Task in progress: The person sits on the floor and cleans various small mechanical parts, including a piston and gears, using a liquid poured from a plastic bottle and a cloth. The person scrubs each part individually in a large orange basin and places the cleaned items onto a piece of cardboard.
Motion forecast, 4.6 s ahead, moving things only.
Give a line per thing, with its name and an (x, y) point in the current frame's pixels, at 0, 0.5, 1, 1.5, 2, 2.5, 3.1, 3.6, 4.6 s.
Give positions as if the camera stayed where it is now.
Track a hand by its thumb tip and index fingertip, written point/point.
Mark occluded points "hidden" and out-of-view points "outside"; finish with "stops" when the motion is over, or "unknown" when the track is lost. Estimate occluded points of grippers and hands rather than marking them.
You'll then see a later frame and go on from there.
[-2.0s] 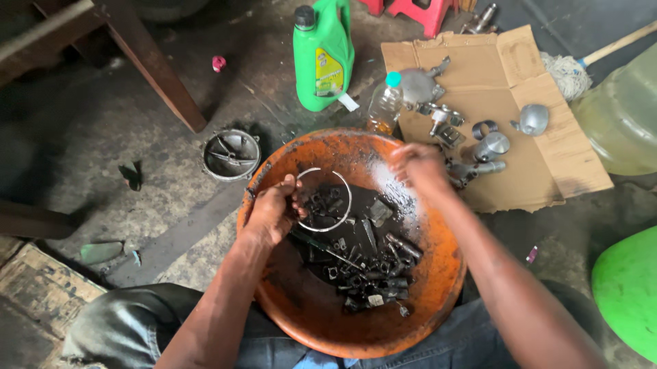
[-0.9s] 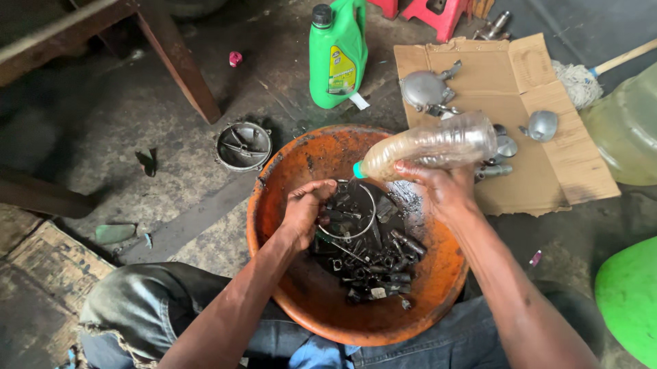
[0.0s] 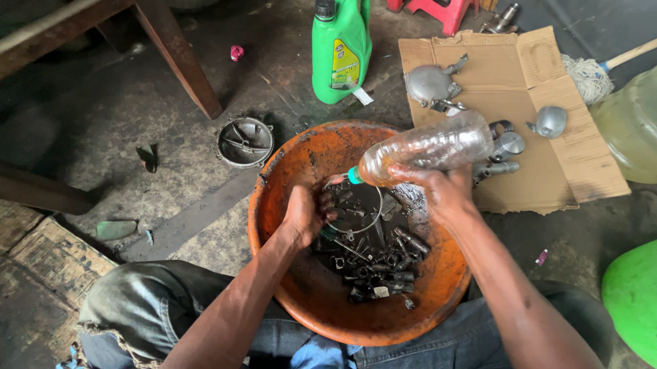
thin metal piston ring: (353, 205) (350, 198) (343, 186) (341, 183) (342, 182) (344, 183) (350, 190) (353, 184) hidden
clear plastic bottle with teal cap: (424, 150) (410, 158) (412, 167) (423, 168) (440, 158) (455, 144) (449, 140) (475, 115) (390, 99)
left hand: (318, 181)/(343, 179) (323, 180)/(331, 185) (317, 175)/(325, 179) (310, 172)/(318, 176) (309, 171)/(316, 176) (312, 172)/(320, 176) (319, 176)/(329, 182) (323, 165)/(333, 172) (328, 153)/(330, 152)
right hand: (400, 171)/(413, 142) (387, 184)/(400, 150) (384, 197)/(395, 165) (396, 195)/(413, 157) (410, 183)/(428, 150) (423, 167)/(444, 135) (416, 161)/(441, 131) (461, 122)/(456, 121) (411, 116)/(406, 122)

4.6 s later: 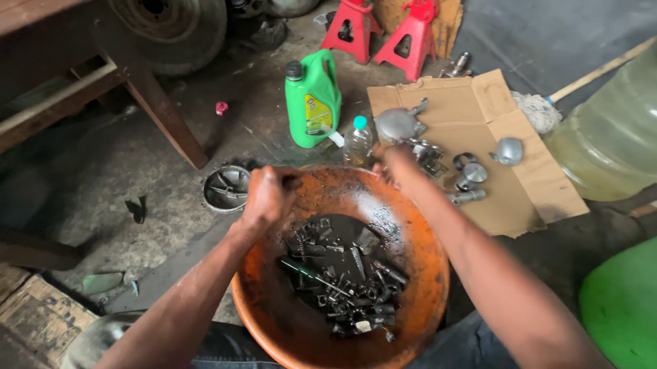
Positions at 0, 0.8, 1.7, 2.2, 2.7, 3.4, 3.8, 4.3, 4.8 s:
thin metal piston ring: hidden (494, 163) (494, 177) stops
small grey scrubbing cloth: (366, 241) hidden hidden hidden (352, 230) (364, 221) (367, 218) (361, 215) (313, 235)
dark cylindrical metal shaft: (390, 273) hidden hidden hidden hidden hidden hidden (313, 232) hidden
left hand: (296, 191)/(298, 190) (473, 166)/(474, 160) (312, 236)/(314, 229) (314, 259)/(313, 243) (342, 262)/(337, 241) (369, 293)/(380, 268) (368, 271)/(380, 263) (315, 238)/(329, 225) (306, 230)/(320, 222)
right hand: (375, 152)/(372, 158) (525, 197)/(526, 202) (355, 252)/(355, 227) (365, 251)/(346, 222) (361, 239)/(351, 222) (370, 223)/(364, 216) (375, 217)/(368, 212) (354, 224)/(363, 210) (309, 238)/(321, 213)

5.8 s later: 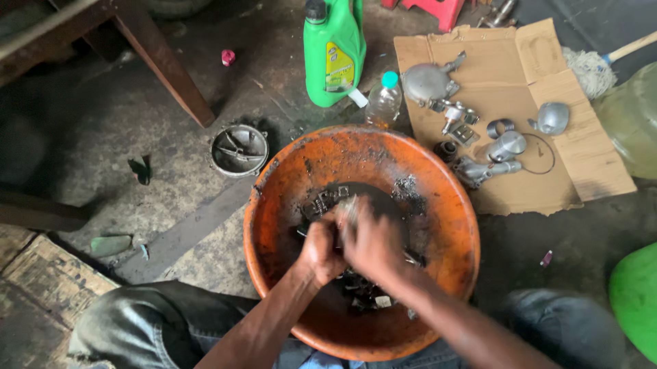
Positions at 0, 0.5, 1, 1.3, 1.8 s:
small grey scrubbing cloth: (350, 210) (342, 235) (362, 187) (388, 203) (358, 187)
left hand: (344, 213)/(359, 202) (335, 205)/(347, 199) (342, 211)/(354, 206) (323, 194)/(343, 191) (335, 210)/(347, 199)
right hand: (343, 218)/(357, 198) (336, 222)/(354, 197) (363, 207)/(380, 188) (390, 217)/(394, 199) (345, 211)/(365, 186)

